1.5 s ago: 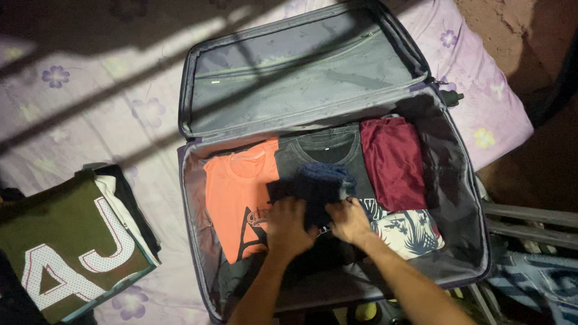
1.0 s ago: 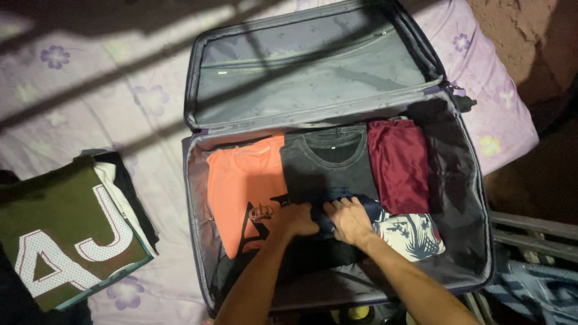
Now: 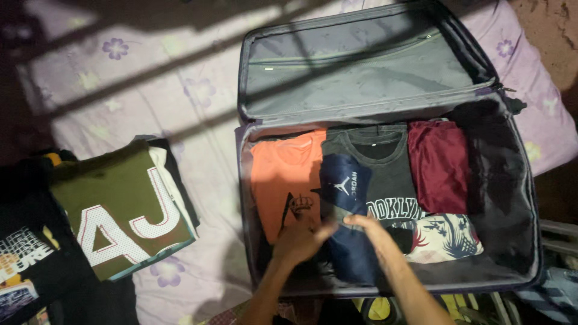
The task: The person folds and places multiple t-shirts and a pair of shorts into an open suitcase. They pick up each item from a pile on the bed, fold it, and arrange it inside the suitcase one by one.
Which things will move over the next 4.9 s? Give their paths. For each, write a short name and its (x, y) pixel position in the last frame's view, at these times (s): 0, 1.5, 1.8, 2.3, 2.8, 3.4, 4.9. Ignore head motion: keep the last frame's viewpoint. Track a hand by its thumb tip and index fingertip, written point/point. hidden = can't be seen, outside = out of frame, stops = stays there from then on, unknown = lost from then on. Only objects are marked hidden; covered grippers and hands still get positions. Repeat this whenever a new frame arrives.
navy Jordan shorts: (346, 218) (302, 256) (303, 254) (316, 261) stops
olive green AJ shirt: (122, 212) (122, 212) (122, 212) (122, 212) (122, 212) (114, 235) (157, 272)
left hand: (334, 228)/(315, 230) (285, 242)/(281, 237) (285, 240)/(281, 236) (259, 253)/(256, 247) (138, 275)/(125, 285) (117, 281)/(114, 275) (126, 272)/(136, 258)
right hand: (346, 217)/(345, 209) (325, 274)/(307, 231) (322, 271)/(306, 228) (293, 247)/(295, 221) (228, 261)/(229, 247) (193, 260)/(199, 264) (183, 252)/(177, 230)

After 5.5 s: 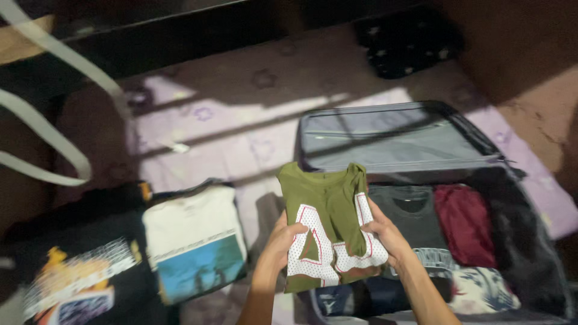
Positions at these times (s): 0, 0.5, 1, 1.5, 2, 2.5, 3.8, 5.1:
olive green AJ shirt: (330, 230) (364, 229) (334, 226) (327, 206) stops
beige shorts: outside outside outside outside outside outside outside (360, 233)
left hand: (304, 229)/(306, 205) (340, 233)/(340, 209) (318, 243)/(308, 226) (306, 237)/(302, 231) outside outside outside (354, 263)/(357, 246)
right hand: (364, 230)/(360, 196) (397, 238)/(389, 207) (360, 250)/(364, 227) (347, 238)/(350, 221) (242, 251)/(243, 238) (166, 298)/(168, 285) (136, 316)/outside (364, 260)/(358, 261)

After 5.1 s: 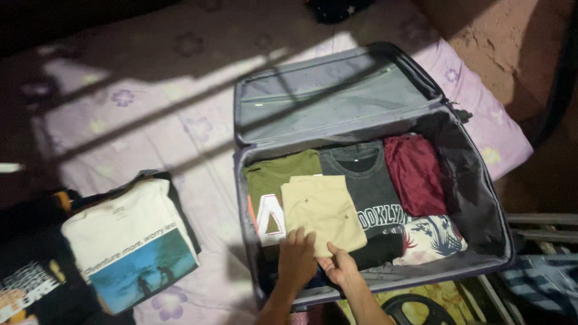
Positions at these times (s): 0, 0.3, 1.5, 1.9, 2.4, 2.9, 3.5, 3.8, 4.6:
beige shorts: (321, 215) (309, 204) (309, 195) (314, 219) (318, 221) (338, 192) (389, 241) (384, 243) (376, 259)
left hand: (312, 252)/(313, 233) (299, 242)/(300, 232) (327, 226)/(314, 203) (313, 249)/(315, 232) (309, 230)/(305, 215) (334, 228)/(316, 205) (368, 269)/(364, 246) (363, 268)/(362, 245) (355, 276)/(355, 253)
right hand: (329, 241)/(323, 242) (333, 245)/(343, 226) (325, 225)/(326, 206) (334, 250)/(325, 227) (326, 237)/(314, 209) (343, 214)/(335, 212) (396, 238)/(416, 228) (392, 259)/(398, 220) (398, 264)/(389, 245)

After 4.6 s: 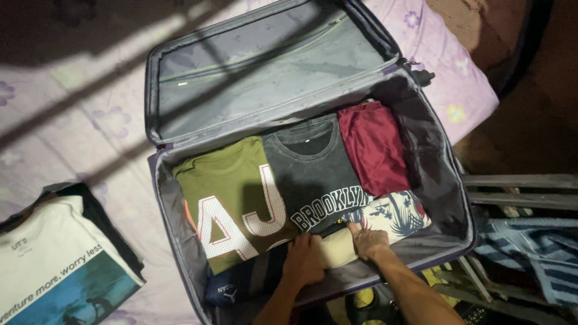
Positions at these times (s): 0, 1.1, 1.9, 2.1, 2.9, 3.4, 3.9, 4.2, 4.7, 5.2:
white t-shirt with blue print: (56, 271) (56, 271) (55, 292) (77, 276) (75, 310) (184, 269) (315, 182) (314, 181) (313, 173) (321, 176)
left hand: (318, 268)/(317, 243) (140, 309)/(137, 307) outside outside outside (140, 314)/(148, 280) (294, 238)/(291, 223) (293, 219)/(283, 216) (282, 153)/(284, 136) (232, 199)/(231, 190)
right hand: (362, 246)/(354, 226) (234, 258)/(234, 244) (153, 297)/(160, 289) (149, 280)/(167, 264) (137, 290)/(134, 262) (232, 261)/(220, 222) (366, 203)/(365, 178) (358, 197)/(369, 178) (337, 133)/(333, 111) (311, 175)/(313, 158)

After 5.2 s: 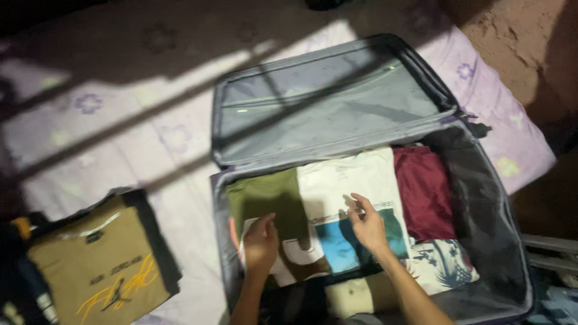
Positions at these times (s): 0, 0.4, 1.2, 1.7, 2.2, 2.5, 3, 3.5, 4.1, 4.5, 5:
tan Air Jordan t-shirt: (101, 269) (101, 269) (101, 269) (121, 279) (130, 273) (125, 272) (174, 311) (161, 322) outside outside outside
shirt stack with navy t-shirt: hidden hidden (41, 246) (41, 246) (57, 232) (61, 227) (115, 261) (129, 254) stops
left hand: (269, 225)/(270, 216) (162, 276)/(163, 273) outside outside (115, 316)/outside (108, 312)/(116, 311) outside outside outside outside outside/(161, 304)
right hand: (350, 211)/(354, 194) (288, 236)/(289, 223) (168, 299)/(176, 290) (173, 297)/(177, 292) (162, 283)/(186, 263) (156, 277)/(174, 266) (208, 320)/(231, 302) outside outside (195, 295)/(184, 293) (248, 311)/(234, 309)

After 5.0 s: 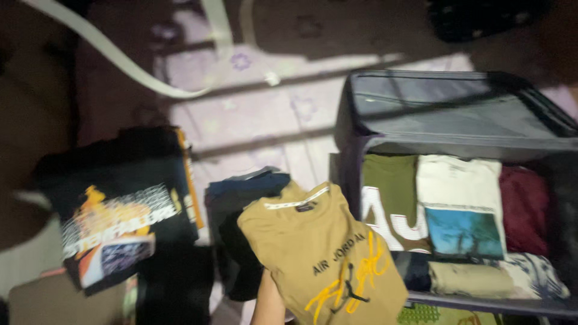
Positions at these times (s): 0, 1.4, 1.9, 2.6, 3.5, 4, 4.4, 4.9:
tan Air Jordan t-shirt: (325, 262) (380, 202) (400, 196) stops
black 'life is short' t-shirt: (239, 253) (239, 253) (239, 253) (266, 232) (265, 234) (277, 249) (340, 218) (444, 238)
left hand: (275, 218)/(299, 214) (355, 186)/(346, 179) (370, 186)/(366, 176) (249, 280)/(240, 284) (255, 249)/(256, 246) (259, 256)/(259, 250) (321, 231)/(316, 200) (436, 232)/(429, 205)
right hand: (343, 255)/(328, 251) (415, 244)/(422, 247) (401, 217)/(403, 214) (284, 261)/(285, 249) (279, 282)/(273, 267) (309, 240)/(297, 240) (378, 217)/(371, 204) (489, 238)/(481, 221)

